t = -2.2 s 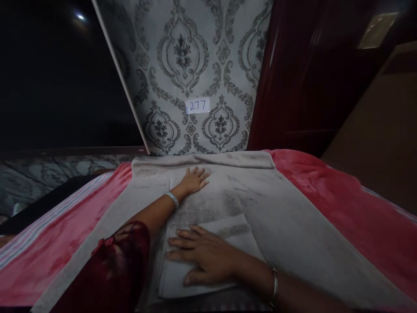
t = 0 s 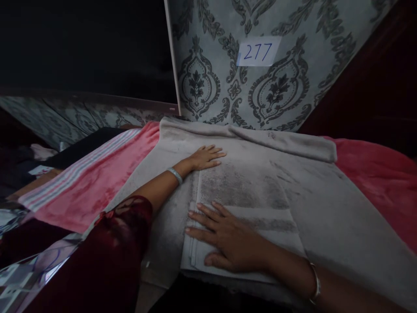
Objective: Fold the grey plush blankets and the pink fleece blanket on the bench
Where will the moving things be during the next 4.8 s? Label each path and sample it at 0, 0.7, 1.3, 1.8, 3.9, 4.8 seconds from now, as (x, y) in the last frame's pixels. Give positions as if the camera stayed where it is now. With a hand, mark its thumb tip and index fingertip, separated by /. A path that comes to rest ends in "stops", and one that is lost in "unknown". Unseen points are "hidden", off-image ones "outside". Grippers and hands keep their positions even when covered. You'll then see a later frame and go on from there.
small grey plush blanket with white band: (241, 197) (241, 197) (241, 197) (241, 197) (231, 193) (227, 197)
left hand: (220, 163)/(225, 155) (224, 195)/(227, 176) (219, 210)/(228, 196) (173, 220)/(203, 216) (209, 134)/(214, 141) (213, 155)/(210, 153)
right hand: (202, 267)/(185, 233) (230, 211)/(219, 197) (248, 262)/(236, 227) (315, 251)/(298, 225) (280, 153)/(272, 159) (274, 164)/(275, 171)

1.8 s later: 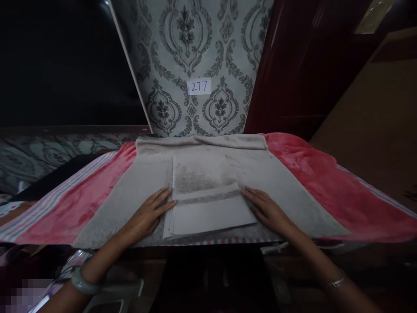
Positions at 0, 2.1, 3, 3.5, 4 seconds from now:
small grey plush blanket with white band: (206, 186) (204, 188) (202, 193) stops
left hand: (155, 212)/(177, 202) (176, 145)/(181, 150) (182, 160)/(181, 159) (185, 159)/(183, 160) (186, 161)/(183, 160)
right hand: (254, 205)/(241, 192) (227, 150)/(224, 155) (227, 158)/(230, 163) (224, 159)/(225, 160) (226, 160)/(225, 163)

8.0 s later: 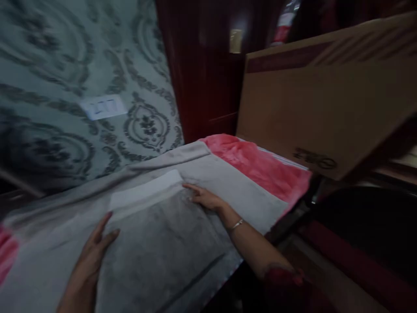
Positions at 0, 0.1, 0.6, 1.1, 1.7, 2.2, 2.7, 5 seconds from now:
small grey plush blanket with white band: (158, 243) (155, 245) (155, 246) (156, 246) (153, 242) (154, 243) (154, 243) (149, 236)
right hand: (185, 203)/(178, 188) (186, 203)/(180, 186) (182, 204)/(181, 186) (179, 190)/(182, 182) (168, 195)/(165, 182) (141, 253)/(128, 235) (161, 202)/(159, 190) (171, 197)/(172, 182)

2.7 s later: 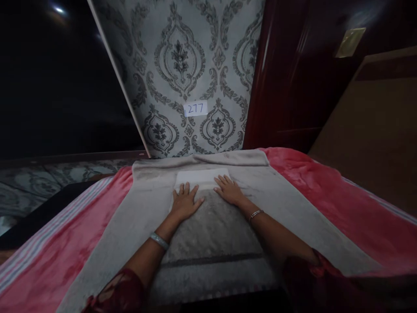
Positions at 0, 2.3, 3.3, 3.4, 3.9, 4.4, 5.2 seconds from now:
small grey plush blanket with white band: (207, 214) (200, 208) (202, 208) (203, 209) (207, 210) stops
left hand: (202, 199)/(197, 187) (177, 190)/(171, 182) unknown
right hand: (214, 188)/(213, 178) (226, 186)/(228, 175) (237, 197)/(235, 187) (237, 198)/(232, 189) (207, 209)/(202, 195) (211, 271)/(196, 244) (213, 203)/(211, 192)

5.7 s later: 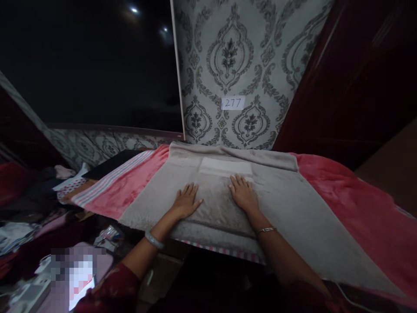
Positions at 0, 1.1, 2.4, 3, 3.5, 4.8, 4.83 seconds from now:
left hand: (202, 199)/(199, 186) (216, 198)/(213, 185) (234, 176)/(238, 174) (234, 178)/(238, 173) (227, 176)/(226, 169) (203, 178)/(203, 175) (203, 177)/(203, 175)
right hand: (231, 186)/(232, 177) (232, 188)/(232, 177) (233, 196)/(230, 184) (245, 187)/(236, 177) (236, 184)/(236, 176) (254, 193)/(251, 189) (254, 192)/(250, 189)

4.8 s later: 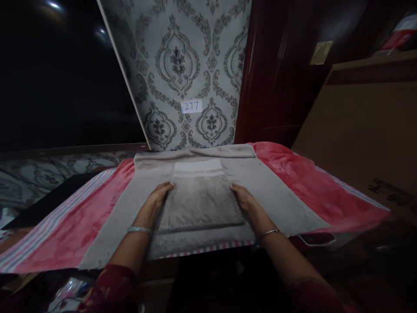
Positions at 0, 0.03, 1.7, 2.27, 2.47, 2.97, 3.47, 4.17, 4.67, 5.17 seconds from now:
left hand: (178, 186)/(178, 184) (178, 186)/(178, 183) (178, 182)/(177, 178) (177, 183)/(176, 179) (176, 183)/(176, 179) (178, 186)/(179, 181) (176, 188)/(170, 179) (188, 201)/(180, 189) (195, 216)/(191, 198) (189, 188)/(193, 188)

